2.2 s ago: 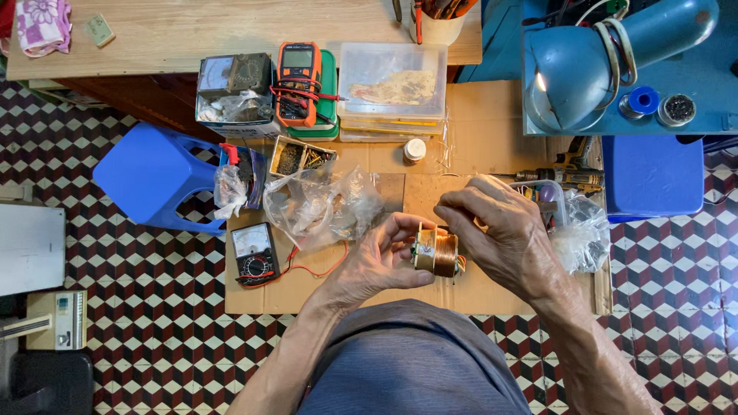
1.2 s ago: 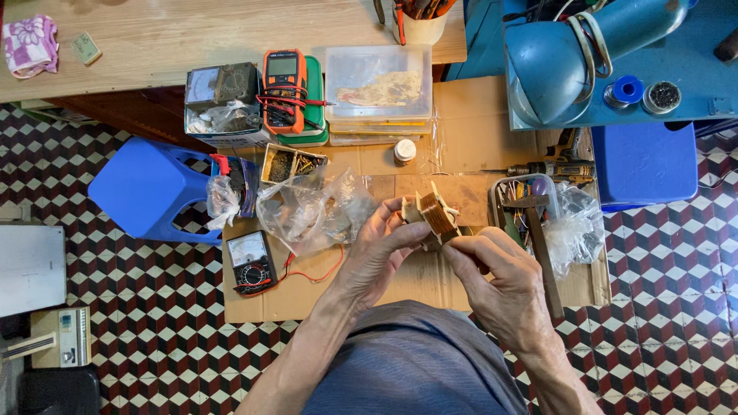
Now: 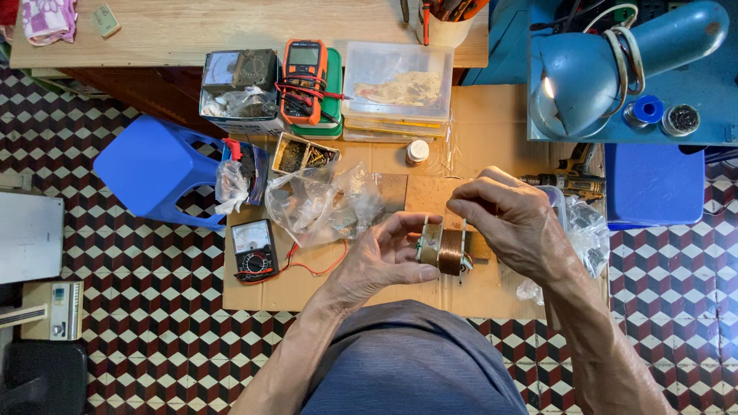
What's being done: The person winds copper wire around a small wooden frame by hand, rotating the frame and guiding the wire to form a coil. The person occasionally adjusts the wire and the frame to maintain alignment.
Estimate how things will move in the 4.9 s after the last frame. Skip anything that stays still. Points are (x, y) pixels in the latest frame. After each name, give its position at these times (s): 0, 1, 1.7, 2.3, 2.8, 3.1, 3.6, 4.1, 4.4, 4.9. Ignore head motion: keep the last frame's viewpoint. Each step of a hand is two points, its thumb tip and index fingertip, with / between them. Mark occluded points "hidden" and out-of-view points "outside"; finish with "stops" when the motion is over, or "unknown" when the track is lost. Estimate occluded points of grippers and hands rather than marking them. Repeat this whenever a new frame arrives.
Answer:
small frame wound with copper wire: (444, 249) (439, 229) (445, 216) (444, 213) (430, 202) (430, 205) (455, 250) (448, 246) (438, 221) (443, 213)
left hand: (431, 277)/(436, 220) (437, 261)/(430, 207) (444, 244)/(431, 195) (442, 236)/(428, 191) (415, 203)/(424, 194) (411, 203)/(420, 200) (441, 272)/(445, 224) (442, 274)/(437, 221) (441, 249)/(427, 201) (434, 230)/(426, 192)
right hand: (456, 204)/(454, 202) (457, 234)/(457, 224) (463, 250)/(466, 239) (460, 252)/(464, 243) (451, 244)/(453, 241) (452, 243)/(454, 238) (465, 208)/(458, 207) (457, 215)/(457, 209) (458, 244)/(460, 235) (455, 254)/(456, 249)

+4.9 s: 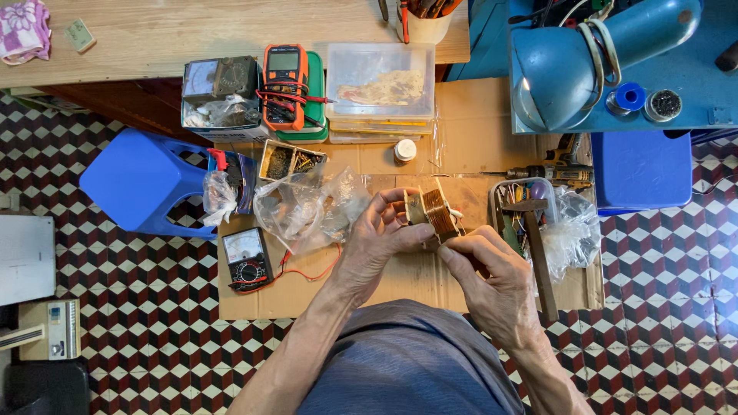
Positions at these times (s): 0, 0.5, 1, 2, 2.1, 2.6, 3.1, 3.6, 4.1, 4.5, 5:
small frame wound with copper wire: (431, 213) (431, 216) (431, 219) (434, 253) (433, 251) (424, 210) (430, 208) (430, 236) (434, 252) (438, 255) (428, 234)
left hand: (423, 232)/(414, 192) (420, 224)/(413, 199) (416, 225)/(416, 202) (424, 287)/(427, 227) (424, 283)/(427, 225) (421, 231)/(410, 190) (423, 221)/(413, 188) (417, 259)/(418, 211) (423, 286)/(425, 225) (427, 288)/(429, 232) (423, 269)/(417, 214)
right hand: (446, 254)/(446, 249) (449, 251)/(450, 245) (446, 252)/(444, 246) (446, 213)/(443, 211) (446, 216)/(442, 214) (441, 252)/(442, 243) (446, 252)/(447, 244) (440, 214)/(435, 212) (443, 210)/(438, 202) (453, 233)/(447, 216) (448, 248)/(449, 235)

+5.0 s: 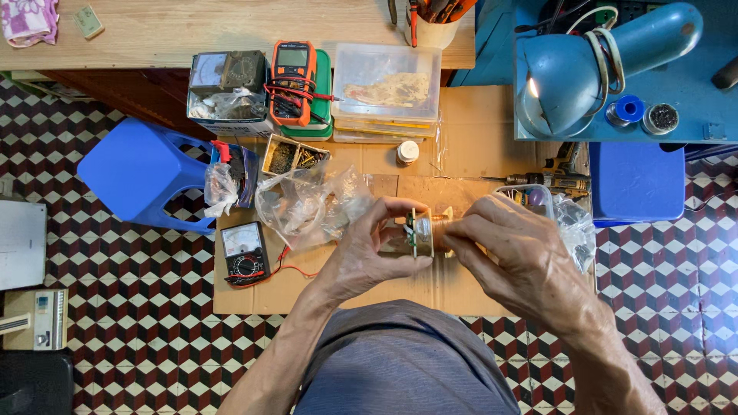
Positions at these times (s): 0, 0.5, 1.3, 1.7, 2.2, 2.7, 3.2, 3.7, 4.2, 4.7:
small frame wound with copper wire: (429, 233) (421, 208) (417, 216) (424, 253) (431, 256) (428, 245) (423, 208) (422, 217) (414, 220) (394, 230)
left hand: (423, 266)/(419, 212) (417, 230)/(407, 186) (407, 231)/(402, 195) (412, 283)/(416, 228) (421, 285)/(425, 231) (421, 273)/(420, 222) (422, 229)/(410, 193) (407, 220)/(405, 199) (416, 235)/(415, 216) (382, 231)/(393, 226)
right hand: (449, 246)/(451, 233) (436, 268)/(436, 260) (434, 259)/(434, 253) (431, 210)/(425, 207) (437, 208)/(432, 202) (441, 221)/(438, 210) (440, 242)/(439, 232) (440, 247)/(439, 238) (434, 249)/(433, 238) (421, 249)/(420, 243)

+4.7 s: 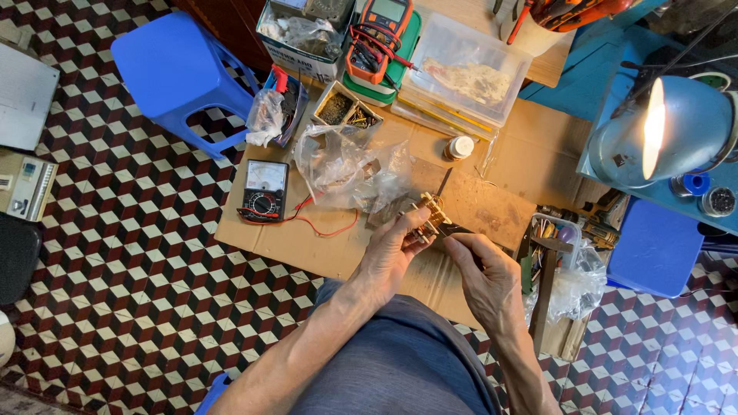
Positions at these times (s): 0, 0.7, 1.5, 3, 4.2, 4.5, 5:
small frame wound with copper wire: (428, 218) (421, 225) (418, 241) (469, 195) (585, 204) hidden hidden
left hand: (419, 214)/(426, 213) (403, 213)/(421, 217) (408, 224)/(429, 219) (497, 200)/(472, 156) outside unknown
right hand: (451, 244)/(450, 239) (440, 245)/(436, 243) (449, 245)/(447, 244) (502, 229)/(503, 223) (630, 217)/(678, 162) (624, 126)/(661, 86) outside

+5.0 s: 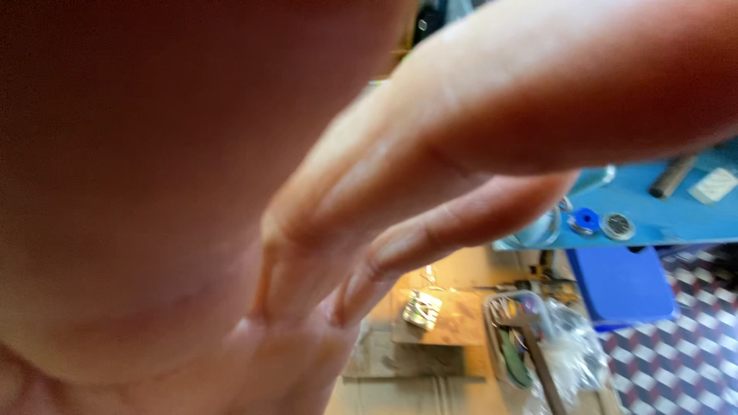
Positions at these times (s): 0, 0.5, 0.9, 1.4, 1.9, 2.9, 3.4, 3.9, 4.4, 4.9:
small frame wound with copper wire: (422, 310) (422, 310) (422, 310) (421, 304) (408, 314) (397, 305) (400, 304) (410, 304) (423, 306) (426, 311)
left hand: (393, 320)/(414, 143) outside/(455, 289) (420, 309)/(396, 283) (437, 301)/(404, 266) (419, 312)/(395, 291) (385, 309)/(389, 301) (402, 305)/(385, 290) (411, 303)/(399, 291) (412, 306)/(415, 296) (415, 312)/(419, 306)

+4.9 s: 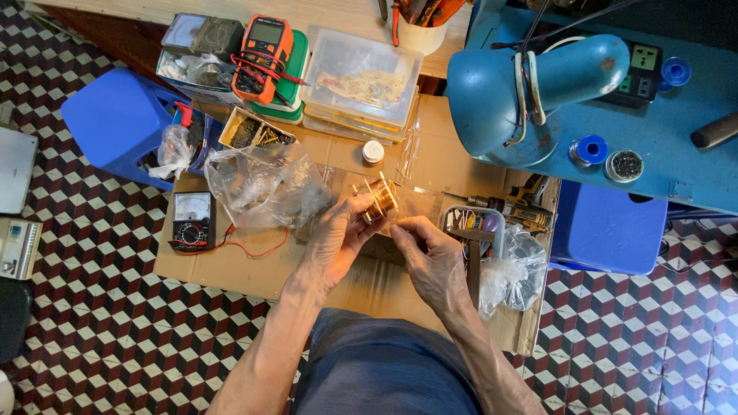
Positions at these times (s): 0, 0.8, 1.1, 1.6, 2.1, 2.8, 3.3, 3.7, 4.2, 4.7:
small frame wound with copper wire: (376, 201) (378, 199) (383, 216) (388, 233) (386, 223) (377, 253) (383, 253) (374, 228) (362, 227) (347, 222)
left hand: (363, 199)/(374, 195) (362, 197)/(373, 193) (368, 217)/(379, 196) (385, 246)/(377, 203) (380, 242)/(370, 195) (370, 285)/(361, 225) (375, 285)/(370, 230) (373, 258)/(355, 208) (358, 258)/(339, 207) (341, 245)/(338, 197)
right hand: (395, 232)/(396, 232) (394, 236)/(391, 235) (400, 223)/(392, 228) (401, 206)/(404, 203) (397, 261)/(400, 255) (396, 234)/(395, 229) (394, 237)/(392, 224) (392, 263)/(390, 252) (379, 241)/(382, 236) (354, 208)/(356, 197)

